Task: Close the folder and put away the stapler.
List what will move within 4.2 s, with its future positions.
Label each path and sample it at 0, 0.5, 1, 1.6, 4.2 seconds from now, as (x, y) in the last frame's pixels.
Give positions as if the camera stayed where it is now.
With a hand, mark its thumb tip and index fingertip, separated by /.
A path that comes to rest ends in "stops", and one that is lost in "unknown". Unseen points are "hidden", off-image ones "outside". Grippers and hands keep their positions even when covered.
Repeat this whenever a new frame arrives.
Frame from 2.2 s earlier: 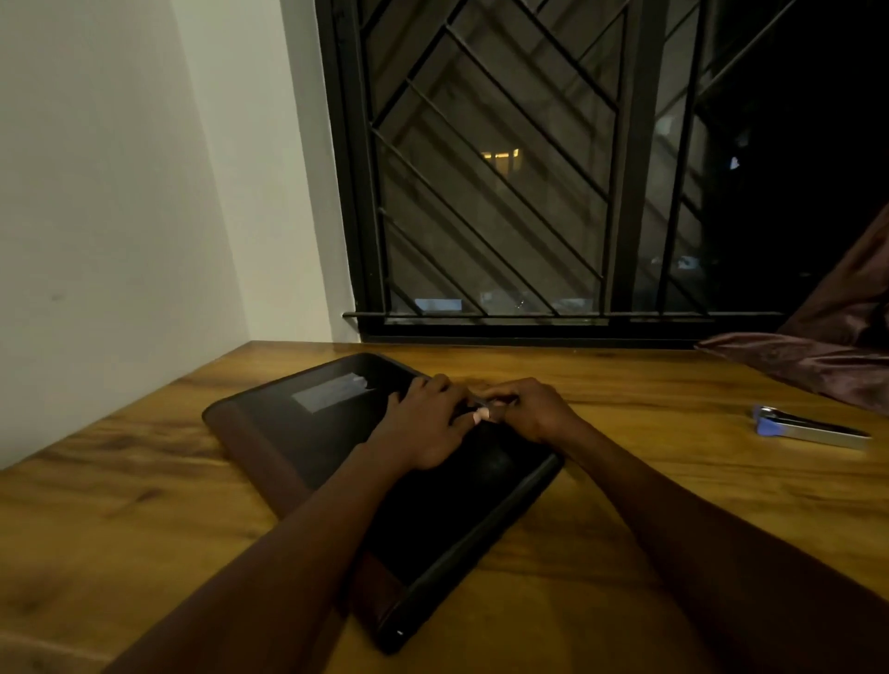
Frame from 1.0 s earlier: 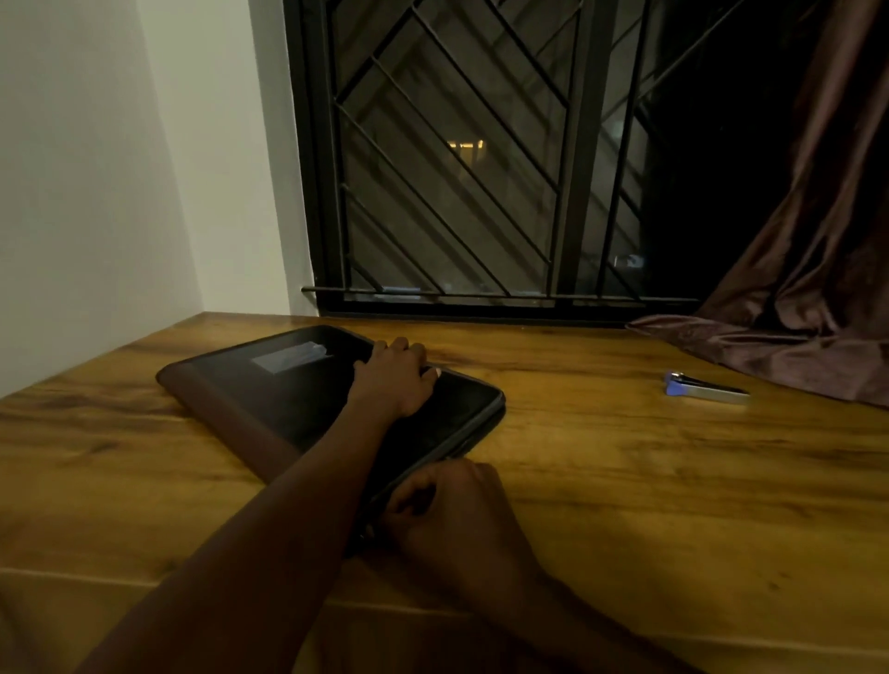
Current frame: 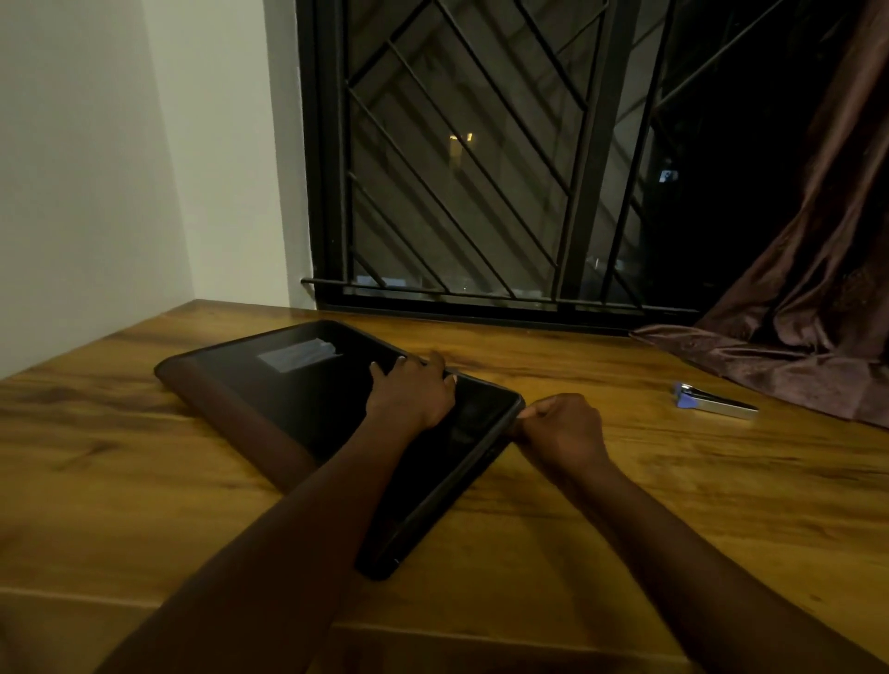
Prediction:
black zip folder with brown spine: (347, 414) (355, 421) (373, 436) (370, 427) (366, 431)
left hand: (451, 376)/(435, 361) (456, 380)/(436, 362) (459, 382)/(450, 383) (384, 351)/(365, 336) (386, 353)/(364, 343)
right hand: (513, 425)/(512, 431) (518, 406)/(504, 408) (482, 398)/(475, 396) (447, 378)/(442, 377) (336, 294)/(330, 285)

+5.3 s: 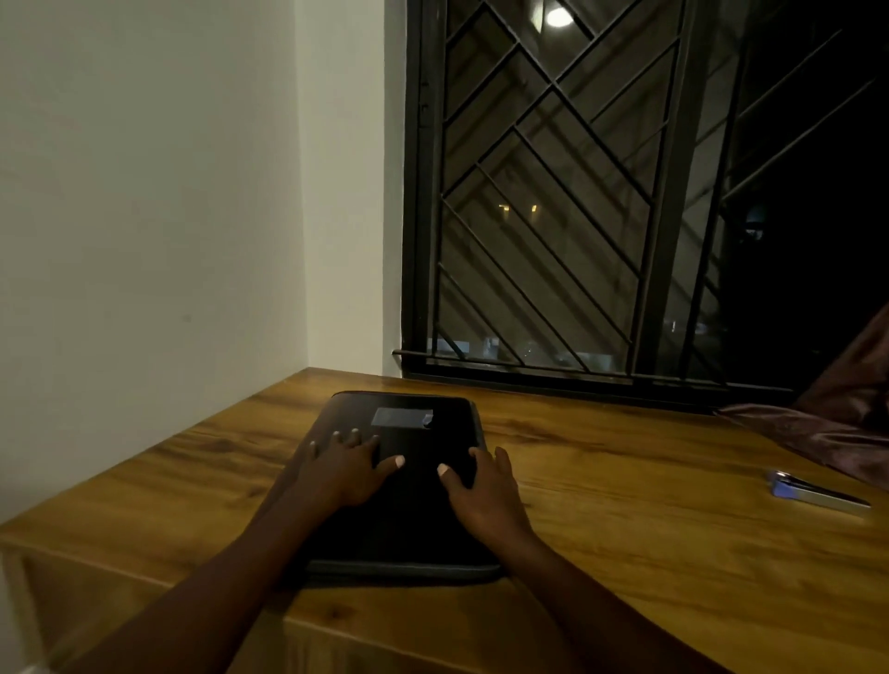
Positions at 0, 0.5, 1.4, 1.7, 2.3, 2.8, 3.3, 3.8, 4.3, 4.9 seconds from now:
black zip folder with brown spine: (400, 472) (333, 438) (296, 407) (297, 406) (325, 396) stops
silver and blue stapler: (817, 493) (817, 493) (817, 493) (817, 493) (817, 493) (786, 486) (756, 479) (593, 444) (500, 428) (420, 398)
left hand: (400, 458)/(378, 435) (347, 428)/(338, 410) (305, 397)/(303, 384) (304, 399)/(301, 388) (432, 413)/(419, 400) (690, 456)/(664, 426) (676, 452)/(651, 420) (592, 426)/(583, 406) (489, 430)/(509, 423) (408, 403)/(411, 399)
right hand: (439, 463)/(467, 447) (385, 441)/(404, 419) (333, 406)/(344, 395) (336, 400)/(350, 387) (442, 422)/(459, 404) (777, 462)/(799, 442) (732, 471)/(758, 466) (585, 446)/(583, 440) (501, 431)/(492, 425) (423, 406)/(418, 399)

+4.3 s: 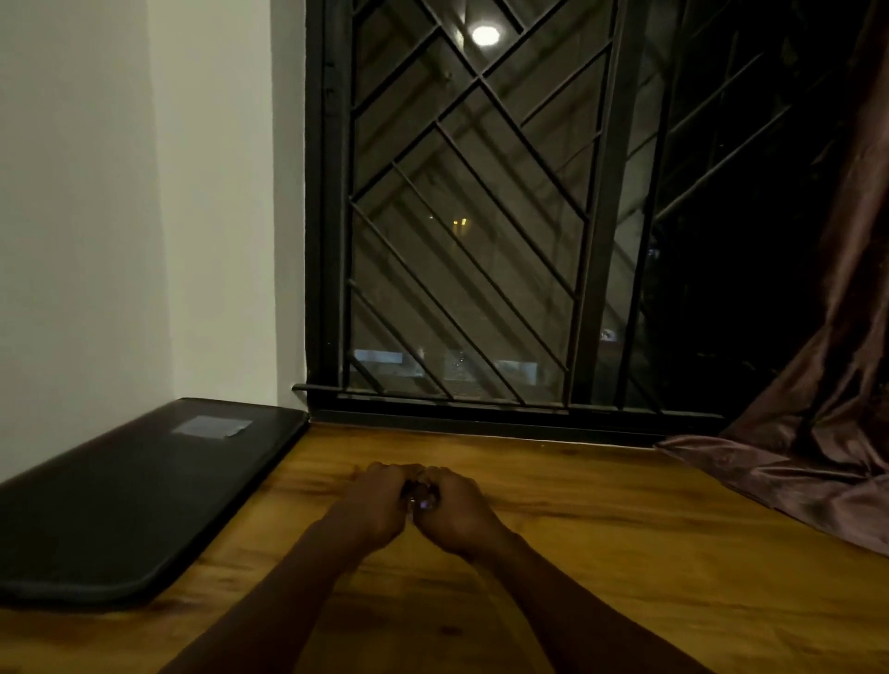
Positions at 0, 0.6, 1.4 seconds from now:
silver and blue stapler: (421, 493) (318, 454) (300, 449)
left hand: (406, 501)/(432, 488) (302, 465)/(308, 457) (287, 453)/(288, 443)
right hand: (422, 502)/(410, 493) (323, 467)/(315, 458) (309, 469)/(323, 446)

